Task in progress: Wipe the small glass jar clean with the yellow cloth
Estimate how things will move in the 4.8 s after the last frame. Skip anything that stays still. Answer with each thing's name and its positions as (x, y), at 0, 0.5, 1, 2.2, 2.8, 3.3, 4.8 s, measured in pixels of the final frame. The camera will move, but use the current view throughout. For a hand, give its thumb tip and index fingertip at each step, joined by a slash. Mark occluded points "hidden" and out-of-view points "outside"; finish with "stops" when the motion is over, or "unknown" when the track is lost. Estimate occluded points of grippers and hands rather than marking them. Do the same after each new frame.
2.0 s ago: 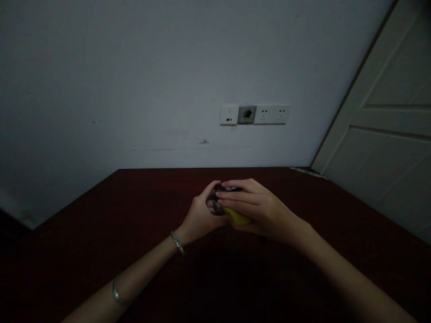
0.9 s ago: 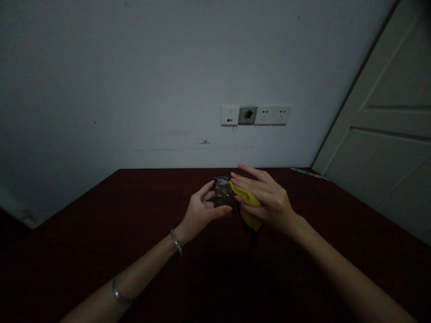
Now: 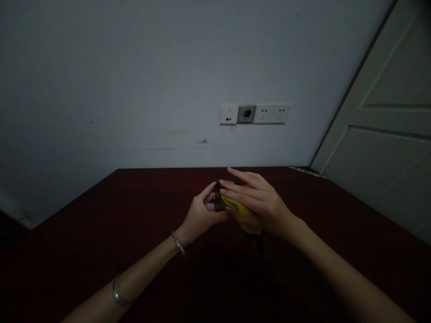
small glass jar: (222, 197) (222, 195) (226, 197) (228, 197) (224, 198) (229, 203) (223, 197)
yellow cloth: (245, 214) (248, 214) (260, 208) (245, 203) (248, 200) (246, 192) (235, 195)
left hand: (233, 213)/(218, 182) (232, 213)/(217, 181) (232, 220)/(218, 181) (234, 224)/(234, 196) (232, 224)/(224, 186) (237, 235)/(228, 188) (236, 215)/(222, 184)
right hand: (231, 210)/(220, 193) (235, 210)/(222, 194) (245, 192)/(234, 181) (226, 209)/(232, 168) (238, 182)/(230, 171) (244, 182)/(236, 165) (243, 202)/(225, 186)

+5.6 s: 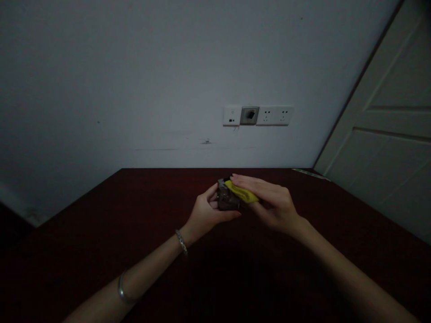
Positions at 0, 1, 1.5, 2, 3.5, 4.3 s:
yellow cloth: (243, 192) (236, 203) (233, 197) (237, 194) (246, 198) (250, 200)
left hand: (240, 217)/(230, 185) (238, 218)/(229, 189) (235, 212)/(226, 187) (233, 209)/(228, 188) (236, 210)/(234, 196) (240, 228)/(228, 179)
right hand: (248, 199)/(232, 183) (241, 209)/(222, 198) (240, 204)/(225, 193) (242, 200)/(228, 184) (231, 233)/(239, 169) (233, 204)/(243, 166)

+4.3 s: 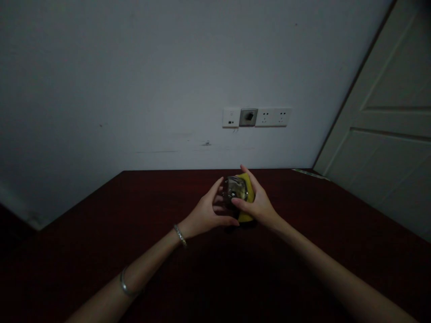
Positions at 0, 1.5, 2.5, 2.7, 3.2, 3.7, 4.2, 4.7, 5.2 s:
small glass jar: (234, 193) (229, 201) (235, 202) (237, 200) (225, 195) (242, 205) (232, 196) (237, 196) (232, 191)
yellow cloth: (247, 197) (240, 192) (251, 204) (252, 202) (233, 195) (258, 205) (241, 196) (253, 199) (248, 194)
left hand: (238, 223)/(226, 178) (239, 222)/(226, 182) (243, 225)/(230, 183) (242, 226)/(230, 183) (240, 211)/(231, 186) (248, 233)/(237, 187) (243, 215)/(232, 183) (245, 219)/(232, 182) (241, 207)/(233, 187)
right hand: (231, 201)/(241, 166) (234, 196)/(223, 179) (238, 184)/(226, 175) (243, 176)/(230, 170) (234, 211)/(219, 192) (245, 178)/(231, 175) (246, 200)/(231, 180) (250, 172)/(236, 165) (240, 204)/(232, 173)

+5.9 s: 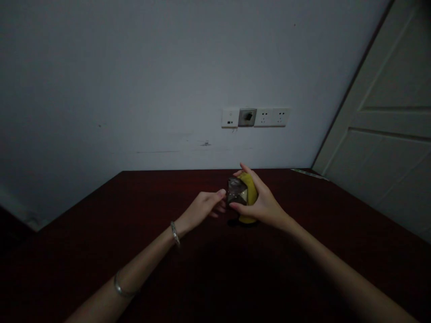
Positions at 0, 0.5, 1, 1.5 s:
small glass jar: (237, 193) (229, 200) (223, 200) (227, 203)
yellow cloth: (250, 196) (244, 200) (232, 202) (243, 206)
left hand: (225, 192)/(231, 200) (240, 226)/(231, 189) (239, 217)/(231, 190) (238, 222)/(228, 182)
right hand: (232, 205)/(239, 164) (231, 202)/(231, 167) (228, 215)/(215, 187) (234, 198)/(222, 177)

